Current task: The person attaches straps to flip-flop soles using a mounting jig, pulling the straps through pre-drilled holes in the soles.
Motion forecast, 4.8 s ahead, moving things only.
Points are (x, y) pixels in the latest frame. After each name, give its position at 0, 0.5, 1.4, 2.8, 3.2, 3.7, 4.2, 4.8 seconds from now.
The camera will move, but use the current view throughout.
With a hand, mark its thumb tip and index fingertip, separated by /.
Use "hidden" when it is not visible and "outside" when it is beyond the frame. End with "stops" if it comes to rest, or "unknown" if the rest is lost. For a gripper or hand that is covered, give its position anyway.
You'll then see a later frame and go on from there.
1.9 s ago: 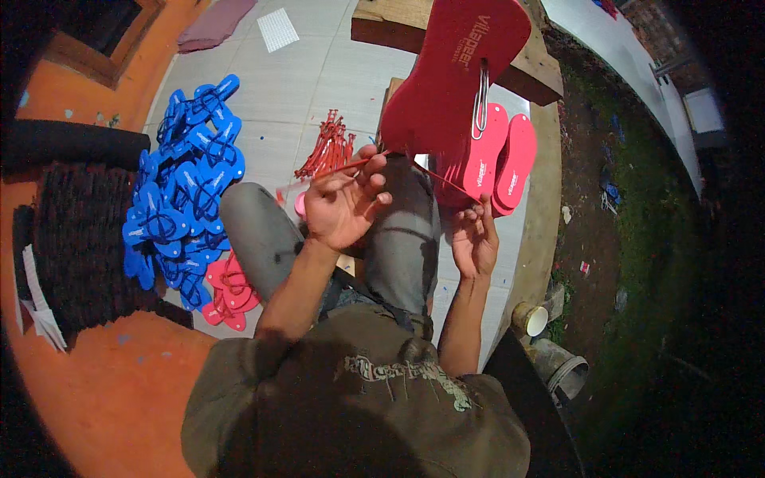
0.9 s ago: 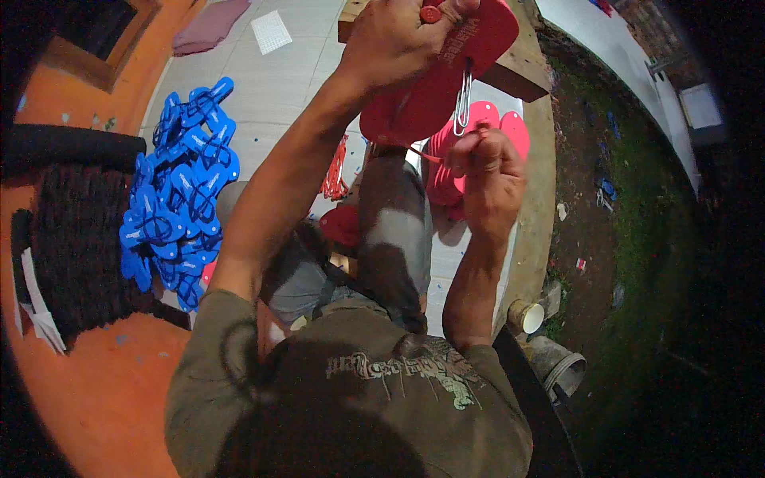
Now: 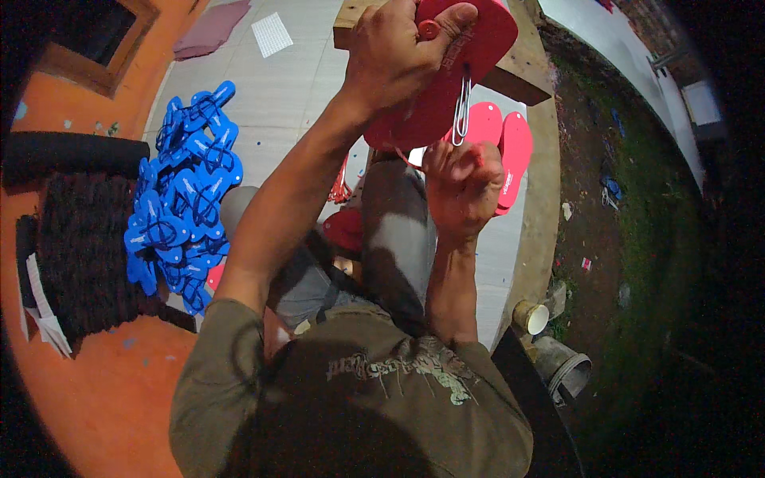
pink flip-flop sole: (440, 81) (437, 85) (453, 184) (483, 76) (491, 68) (502, 72) (517, 164) (431, 140)
red flip-flop strap: (409, 161) (405, 167) (396, 218) (385, 100) (447, 125) (448, 99) (423, 143) (394, 193)
left hand: (473, 10)/(427, 17) (480, 14)/(441, 14) (453, 168)/(438, 126) (415, 98)/(404, 84) (459, 137)/(441, 129) (445, 79)/(433, 102) (476, 23)/(463, 26) (394, 137)/(391, 102)
right hand: (495, 173)/(456, 166) (469, 138)/(446, 155) (446, 196)/(462, 168) (492, 67)/(509, 48) (492, 67)/(509, 42) (499, 82)/(507, 53) (521, 98)/(530, 71) (467, 153)/(473, 133)

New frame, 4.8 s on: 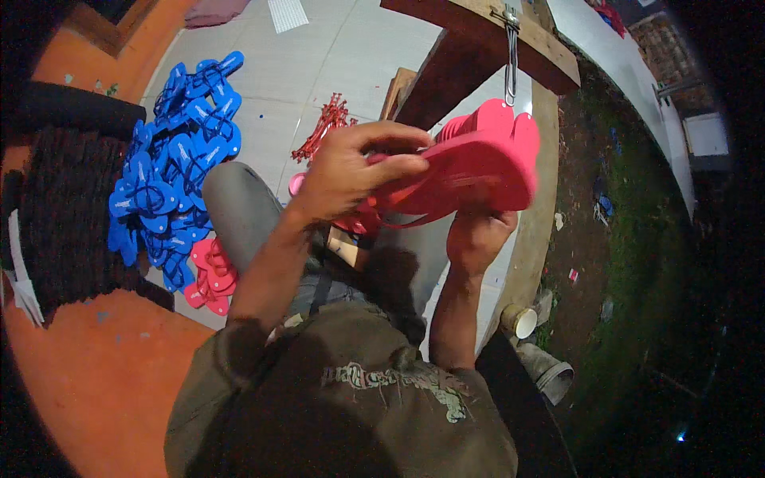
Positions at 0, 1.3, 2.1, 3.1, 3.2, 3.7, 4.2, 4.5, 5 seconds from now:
pink flip-flop sole: (448, 177) (353, 193) (365, 241) (181, 272) (192, 267) (207, 266) hidden hidden hidden
red flip-flop strap: (404, 220) (345, 198) (352, 237) (179, 281) (189, 275) hidden hidden hidden hidden
pink flip-flop with red strap: (359, 221) (393, 266) (367, 278) (197, 292) (206, 286) (225, 283) hidden hidden hidden
pink flip-flop sole: (494, 117) (494, 117) (494, 117) (491, 163) (495, 189) (416, 204) (521, 79) (506, 78) (494, 111)
left hand: (412, 167)/(411, 129) (293, 135)/(301, 134) (353, 185)/(352, 182) (179, 301)/(175, 291) (175, 303)/(171, 298) (404, 203)/(395, 188) (462, 169)/(477, 150) (462, 157)/(467, 131) (482, 125)/(458, 98)
right hand: (478, 190)/(486, 170) (443, 240)/(448, 227) (404, 262)/(411, 256) (481, 178)/(506, 175) (471, 205)/(498, 199) (394, 256)/(445, 216) (512, 187)/(522, 162) (510, 170)/(520, 144) (491, 140)/(517, 108)

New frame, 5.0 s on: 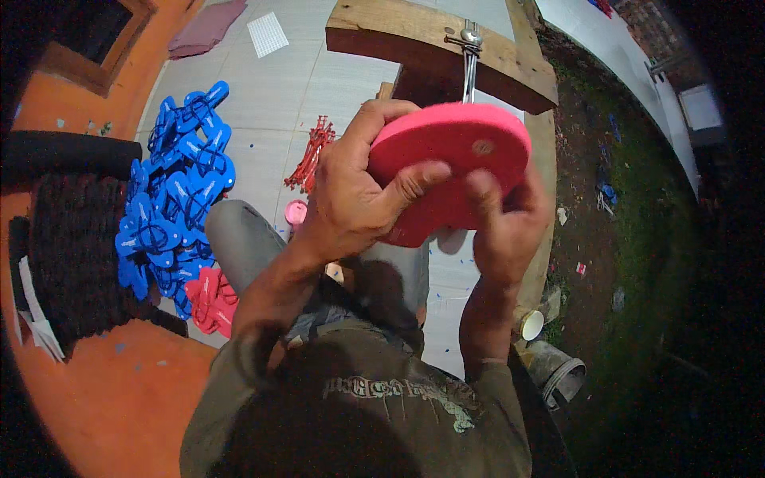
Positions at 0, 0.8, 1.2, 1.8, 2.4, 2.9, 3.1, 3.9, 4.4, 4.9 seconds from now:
pink flip-flop sole: (445, 167) (449, 194) (460, 89) (438, 95) (434, 48) stops
pink flip-flop sole: (510, 167) (510, 167) (510, 167) (510, 167) (498, 183) (441, 228) (432, 233) (465, 101) stops
left hand: (442, 172)/(419, 137) (435, 207)/(432, 171) (445, 82)/(380, 31) (478, 67)/(461, 13) (443, 211)/(434, 205) (427, 244)/(422, 212) (417, 243)/(426, 215) (341, 112)/(308, 109) (333, 170)/(326, 174) (334, 167)/(329, 168)
right hand: (455, 183)/(486, 140) (456, 215)/(478, 180) (525, 143)/(514, 158) (493, 150)/(476, 155) (483, 205)/(520, 198) (444, 235)/(450, 214) (450, 249)/(449, 224) (482, 126)/(519, 118) (410, 251)/(415, 257) (416, 248)/(420, 254)

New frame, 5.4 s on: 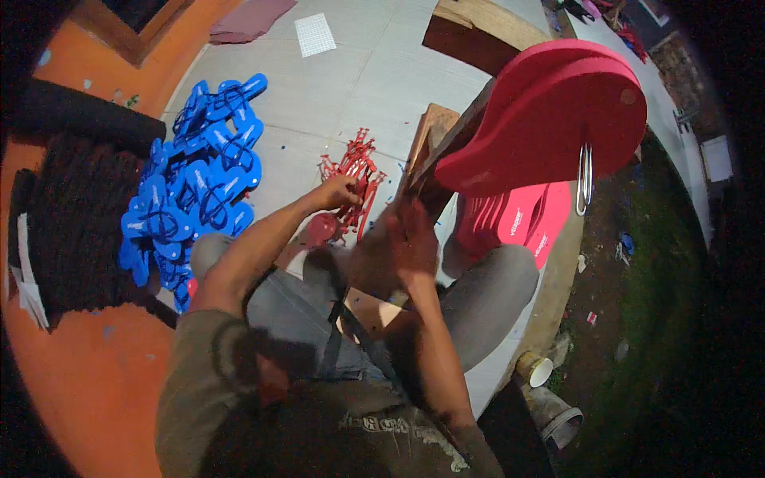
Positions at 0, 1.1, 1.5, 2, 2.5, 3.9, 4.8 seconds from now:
red flip-flop strap: (355, 197) (401, 196) (413, 204) (401, 416) (475, 301) (442, 282) (453, 298)
red flip-flop strap: hidden hidden hidden (335, 178) (379, 310) (382, 322) (366, 306)
left hand: (363, 206)/(358, 201) (382, 195)/(394, 189) (395, 194)/(397, 189) (356, 163)/(349, 160) (428, 266)/(417, 242) (449, 266)/(437, 283) (397, 264)/(396, 248)
right hand: (401, 222)/(413, 214) (394, 208)/(401, 198) (412, 202)/(416, 199) (454, 362)/(437, 359) (525, 250)/(505, 244) (470, 268)/(455, 262) (460, 309)/(480, 303)

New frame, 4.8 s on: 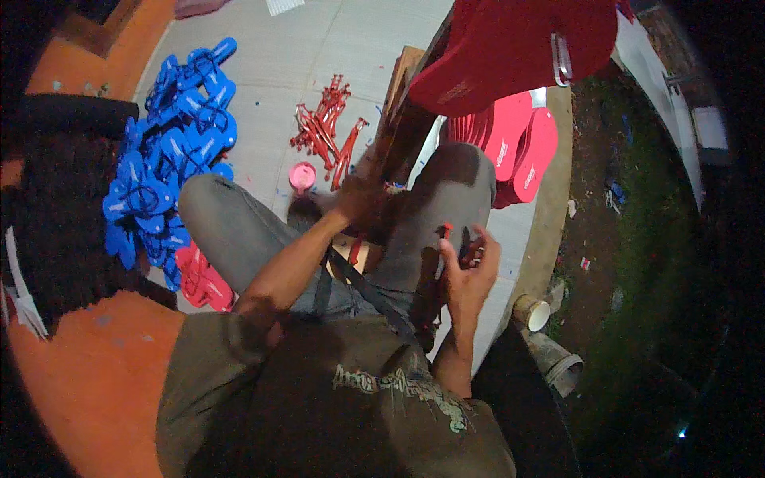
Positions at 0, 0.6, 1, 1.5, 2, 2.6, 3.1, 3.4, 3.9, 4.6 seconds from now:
pink flip-flop sole: (520, 50) (520, 50) (520, 50) (520, 50) (520, 50) (522, 58) (530, 61) (456, 215) (457, 160) (479, 200)
red flip-flop strap: (447, 234) (444, 166) (531, 162) (560, 167) (537, 117) (531, 138) (531, 138) (410, 296) (468, 236) hidden
red flip-flop strap: (357, 245) (440, 267) (454, 278) (454, 278) (454, 278) (454, 278) (454, 278) (454, 278) hidden hidden
left hand: (387, 203)/(385, 187) (427, 193)/(410, 200) (406, 176)/(385, 137) (395, 191)/(380, 154) (390, 194)/(376, 160) (479, 28)/(467, 22) outside (480, 166)/(462, 139) (372, 168)/(363, 155) (483, 152)/(499, 120)
right hand: (456, 240)/(476, 233) (456, 170)/(445, 160) (567, 129)/(554, 117) (551, 110)/(544, 113) (546, 44)/(568, 28) (578, 42)/(573, 41) (593, 40)/(571, 24) (501, 221)/(498, 204) (532, 155)/(527, 138) (510, 165)/(519, 134)

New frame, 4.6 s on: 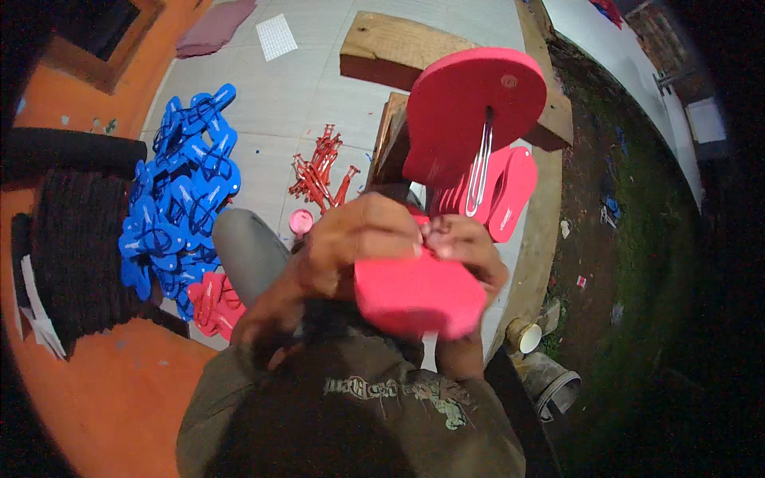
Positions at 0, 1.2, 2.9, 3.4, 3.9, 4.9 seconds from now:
pink flip-flop sole: (418, 281) (454, 101) (472, 108) (468, 110) (477, 107) (463, 112)
red flip-flop strap: hidden (400, 201) (474, 187) (465, 176) (442, 72) (467, 185)
left hand: (400, 271)/(411, 248) (391, 204)/(387, 196) (532, 114)/(473, 79) (530, 102)/(477, 72) (510, 88)/(478, 57) (495, 89)/(467, 72)
right hand: (430, 267)/(438, 243) (389, 223)/(393, 216) (489, 213)/(456, 202) (484, 200)/(454, 201) (478, 220)/(449, 219) (478, 207)/(449, 219)

